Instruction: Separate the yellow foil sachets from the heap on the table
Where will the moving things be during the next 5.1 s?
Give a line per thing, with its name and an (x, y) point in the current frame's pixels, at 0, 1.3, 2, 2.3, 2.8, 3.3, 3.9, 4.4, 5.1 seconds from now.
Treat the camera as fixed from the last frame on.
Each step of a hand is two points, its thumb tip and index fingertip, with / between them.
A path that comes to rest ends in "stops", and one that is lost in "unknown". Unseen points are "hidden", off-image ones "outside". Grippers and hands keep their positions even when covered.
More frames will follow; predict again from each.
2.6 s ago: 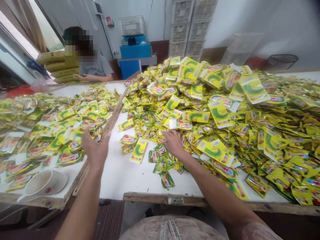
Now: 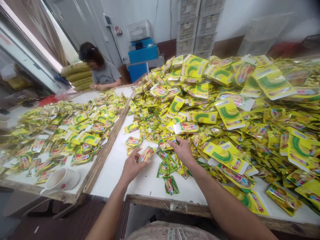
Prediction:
yellow watermelon-print pouch: (146, 155) (153, 165) (153, 164) (151, 165) (152, 169) (99, 135) hidden hidden hidden
small yellow and green foil sachets: (167, 143) (164, 149) (160, 149) (156, 151) hidden hidden hidden hidden hidden
left hand: (148, 162)/(143, 151) (153, 161)/(150, 160) (154, 159)/(152, 155) (152, 158)/(151, 153) (154, 162)/(154, 157) (110, 137)/(104, 131) (161, 156)/(157, 153) (152, 150)/(153, 152) (135, 134)/(126, 135)
right hand: (167, 140)/(177, 145) (162, 149)/(165, 150) (158, 150)/(161, 147) (158, 150)/(162, 152) (158, 160)/(155, 160) (167, 146)/(161, 138) (168, 151)/(164, 148) (158, 149)/(160, 148) (160, 148)/(167, 153)

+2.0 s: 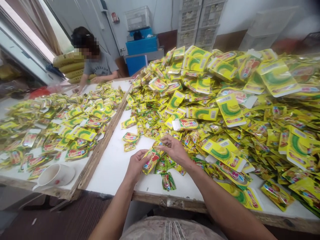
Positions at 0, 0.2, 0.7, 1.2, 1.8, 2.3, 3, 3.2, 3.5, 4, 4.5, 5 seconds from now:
yellow watermelon-print pouch: (151, 161) (148, 161) (150, 166) (95, 130) hidden hidden hidden hidden hidden hidden hidden hidden
yellow watermelon-print pouch: (130, 137) (130, 137) (130, 137) (130, 137) (130, 137) (130, 137) (132, 138) (139, 139) (143, 148) (149, 160) (149, 160) (153, 163)
small yellow and green foil sachets: hidden hidden hidden hidden (160, 149) (154, 148) (158, 146) (157, 150) (160, 147) (162, 139) (159, 142) (158, 152)
left hand: (152, 156)/(150, 152) (150, 155)/(150, 150) (153, 158)/(153, 153) (106, 132)/(100, 126) (160, 152)/(155, 149) (150, 146)/(151, 148) (134, 129)/(124, 131) (142, 138)/(137, 135) (148, 149)/(138, 148) (153, 155)/(150, 151) (152, 152)/(151, 146) (156, 156)/(156, 149)
right hand: (157, 147)/(160, 144) (157, 147)/(160, 148) (157, 157)/(153, 157) (166, 143)/(160, 135) (167, 148)/(163, 145) (156, 145)/(158, 145) (159, 144)/(166, 149) (158, 147)/(165, 151) (161, 145)/(166, 148) (165, 137)/(167, 136) (161, 141)/(163, 141) (159, 154)/(159, 154)

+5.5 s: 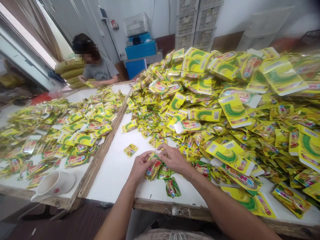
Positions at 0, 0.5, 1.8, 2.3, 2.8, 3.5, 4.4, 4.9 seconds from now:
yellow watermelon-print pouch: (154, 167) (91, 139) stops
yellow watermelon-print pouch: (188, 126) (188, 126) (188, 126) (188, 126) (190, 127) (134, 159) (153, 166) (152, 163)
small yellow and green foil sachets: hidden hidden (160, 148) (165, 140) hidden hidden (161, 149) hidden
left hand: (156, 160)/(156, 153) (112, 137)/(99, 131) (161, 154)/(157, 147) (164, 140)/(165, 144) (182, 133)/(183, 131) (137, 136)/(133, 134) (157, 159)/(154, 154) (153, 156)/(152, 152)
right hand: (157, 155)/(155, 153) (165, 157)/(168, 156) (161, 146)/(169, 144) (167, 142)/(168, 141) (164, 147)/(163, 148) unknown

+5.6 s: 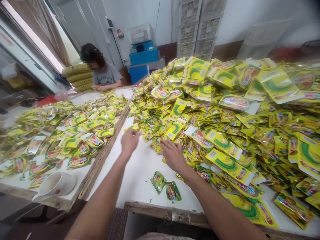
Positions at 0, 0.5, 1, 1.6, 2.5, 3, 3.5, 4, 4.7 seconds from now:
yellow watermelon-print pouch: (174, 129) (174, 129) (174, 129) (174, 129) (174, 129) (175, 143) (170, 140) (163, 161) (162, 161)
small yellow and green foil sachets: hidden hidden (153, 148) (153, 157) (162, 152) (189, 136) (189, 135) (173, 145) (167, 148)
left hand: (138, 131)/(135, 133) (163, 141)/(158, 143) (155, 146)/(151, 142) (151, 158)/(148, 154) (161, 152)/(156, 146) (171, 141)/(162, 133) (167, 140)/(165, 136) (162, 155)/(160, 150) (164, 159)/(162, 152)
right hand: (162, 150)/(160, 147) (161, 163)/(163, 158) (166, 149)/(169, 149) (161, 154)/(162, 148) (160, 156)/(160, 150) (184, 133)/(185, 133) (187, 132)/(187, 130) (169, 145)/(171, 145) (165, 150)/(165, 149)

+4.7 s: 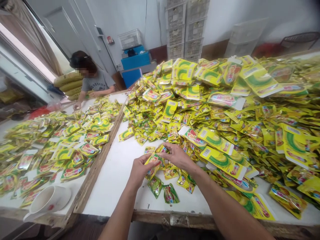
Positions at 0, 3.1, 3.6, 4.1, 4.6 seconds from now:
small yellow and green foil sachets: hidden (148, 123) (149, 140) (149, 158) (152, 152)
left hand: (158, 162)/(157, 155) (151, 117)/(146, 115) (148, 139)/(149, 137) (146, 155)/(146, 156) (145, 152)/(147, 150)
right hand: (159, 153)/(159, 152) (161, 151)/(158, 147) (160, 152)/(159, 147) (162, 153)/(159, 152) (161, 147)/(163, 147)

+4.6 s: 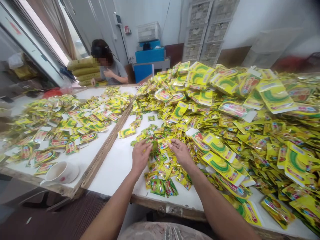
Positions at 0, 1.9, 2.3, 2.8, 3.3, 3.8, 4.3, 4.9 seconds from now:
yellow watermelon-print pouch: (198, 139) (195, 137) (152, 139) (158, 140) (166, 145) (168, 142) (159, 157) (155, 158)
small yellow and green foil sachets: (158, 147) hidden (179, 142) (171, 145) (181, 138) (183, 135) (166, 146) hidden
left hand: (151, 146)/(153, 145) (187, 137)/(194, 132) (144, 136)/(152, 135) (159, 141)/(159, 137) (161, 144)/(159, 147) (168, 143)/(162, 141) (162, 151)/(158, 148) (158, 149)/(157, 148)
right hand: (167, 143)/(168, 144) (165, 148)/(166, 145) (174, 146)/(171, 144) (166, 147)/(164, 145) (175, 137)/(176, 140) (181, 134)/(182, 136) (167, 147)/(167, 144) (158, 154)/(160, 149)

